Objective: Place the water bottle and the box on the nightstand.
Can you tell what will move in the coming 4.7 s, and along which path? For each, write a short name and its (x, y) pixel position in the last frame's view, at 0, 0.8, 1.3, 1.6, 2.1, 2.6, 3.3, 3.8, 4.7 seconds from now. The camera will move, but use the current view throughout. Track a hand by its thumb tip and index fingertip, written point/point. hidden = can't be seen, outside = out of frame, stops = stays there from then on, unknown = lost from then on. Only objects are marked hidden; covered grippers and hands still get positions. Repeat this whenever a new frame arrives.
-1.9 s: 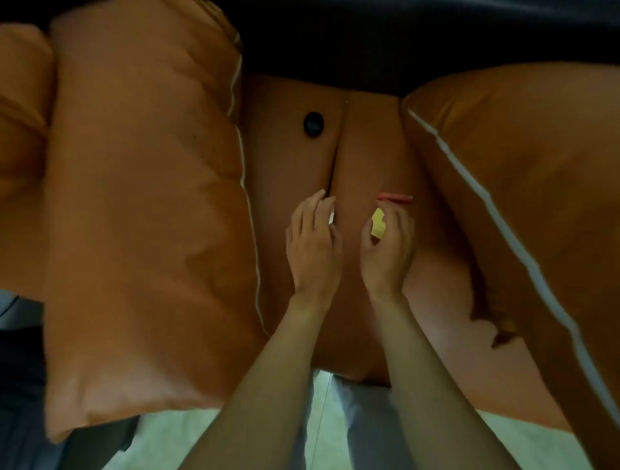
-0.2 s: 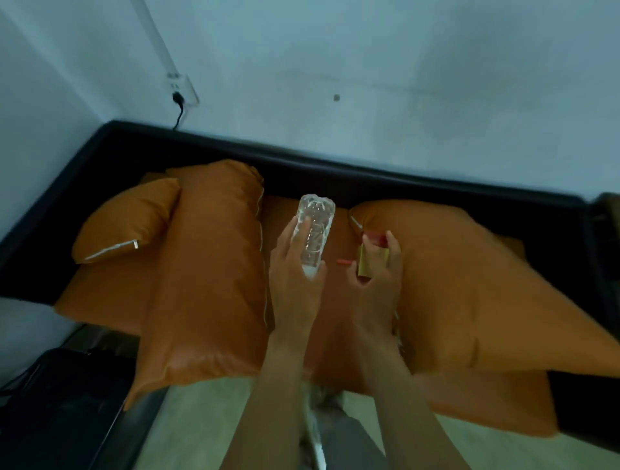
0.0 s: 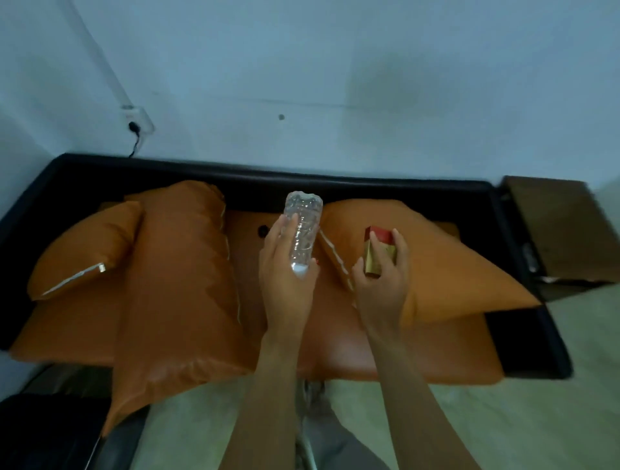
clear water bottle with green cap: (300, 247) outside outside outside outside outside (597, 166) (561, 168) (546, 160)
small red and gold box: (379, 251) outside outside outside outside outside (580, 178) (544, 188) (536, 183)
left hand: (313, 263)/(293, 218) outside outside outside outside (613, 182)/(606, 187) (586, 180)/(569, 174) (547, 189)/(528, 173) (533, 182)/(522, 172)
right hand: (360, 259)/(371, 233) outside outside outside outside (619, 194)/outside (573, 182)/(579, 171) (538, 195)/(542, 186) (537, 197)/(538, 183)

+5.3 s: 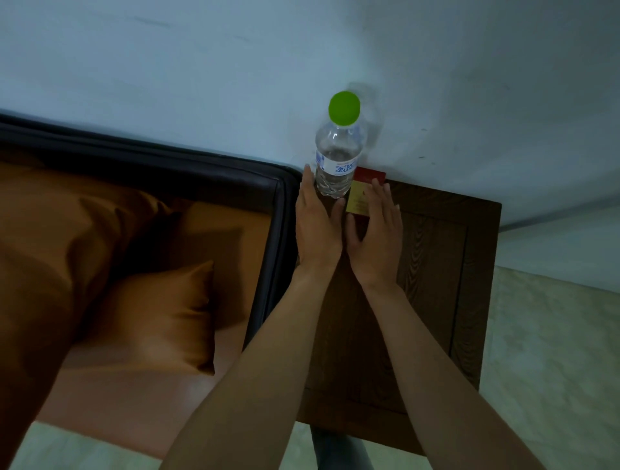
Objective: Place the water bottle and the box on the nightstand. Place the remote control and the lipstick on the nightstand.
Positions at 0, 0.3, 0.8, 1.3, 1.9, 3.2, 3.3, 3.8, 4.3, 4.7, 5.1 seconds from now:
slim red lipstick: hidden hidden hidden hidden hidden outside outside (14, 254) outside outside outside
left hand: (341, 201)/(306, 169) (320, 218)/(297, 193) unknown
right hand: (353, 214)/(370, 186) (356, 226)/(356, 209) unknown

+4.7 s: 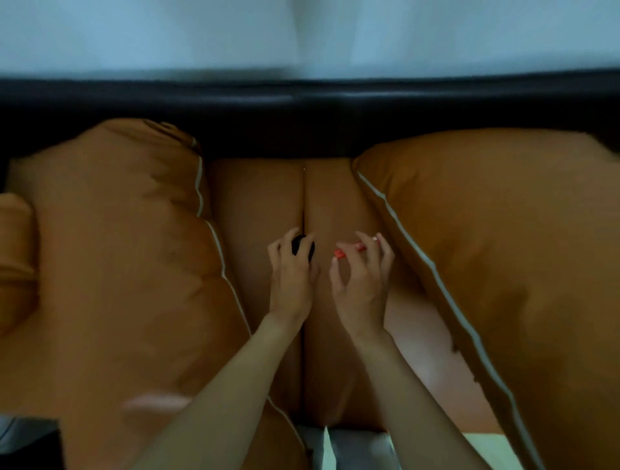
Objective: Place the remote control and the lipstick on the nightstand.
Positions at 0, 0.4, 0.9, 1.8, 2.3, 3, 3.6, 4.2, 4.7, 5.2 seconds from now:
black oval remote control: (302, 247) (327, 325) hidden hidden hidden outside outside outside outside outside
slim red lipstick: (355, 248) (476, 346) hidden hidden hidden outside outside outside outside outside
left hand: (310, 264)/(310, 238) (359, 352)/(354, 283) unknown
right hand: (337, 260)/(340, 247) (417, 351)/(418, 312) unknown

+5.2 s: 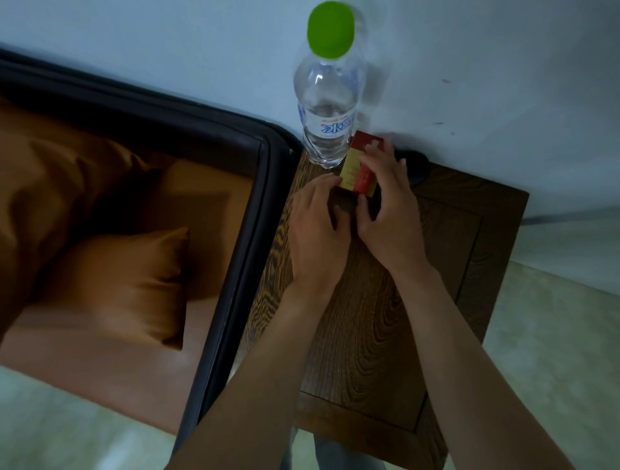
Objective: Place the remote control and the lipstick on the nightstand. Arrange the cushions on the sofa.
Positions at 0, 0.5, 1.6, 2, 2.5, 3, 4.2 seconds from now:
orange leather seat cushion: (87, 363) (87, 363) (87, 363) (87, 363) (87, 363) (87, 363) (89, 345)
left hand: (337, 207)/(336, 179) (338, 203)/(340, 172) (272, 262)/(270, 223) (129, 406)/(118, 367) outside outside (144, 380)/(100, 397)
right hand: (365, 194)/(364, 155) (357, 183)/(363, 166) (299, 269)/(303, 240) (139, 434)/(152, 385) outside outside (150, 384)/(128, 403)

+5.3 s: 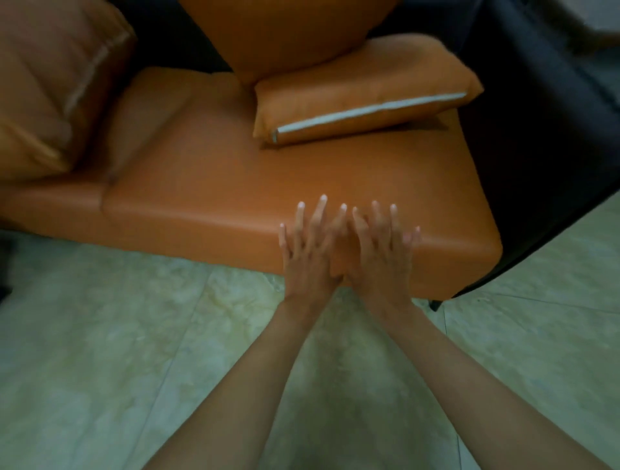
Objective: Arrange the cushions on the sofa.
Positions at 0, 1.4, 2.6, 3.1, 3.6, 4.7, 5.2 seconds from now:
orange leather seat cushion: (73, 189) (73, 189) (73, 189) (59, 178) (40, 168) outside outside

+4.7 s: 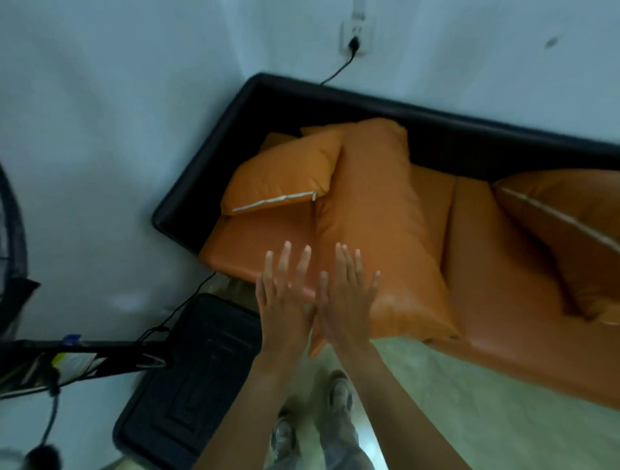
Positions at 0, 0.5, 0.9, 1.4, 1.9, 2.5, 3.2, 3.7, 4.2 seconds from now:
large orange pillow: (572, 233) (572, 233) (572, 233) (572, 233) (572, 233) (530, 285) (518, 267) (486, 232) (457, 223)
left hand: (320, 292)/(302, 249) (446, 362)/(455, 295) (594, 444)/outside outside outside outside outside outside outside
right hand: (328, 271)/(341, 246) (484, 359)/(501, 311) outside outside outside outside outside outside outside

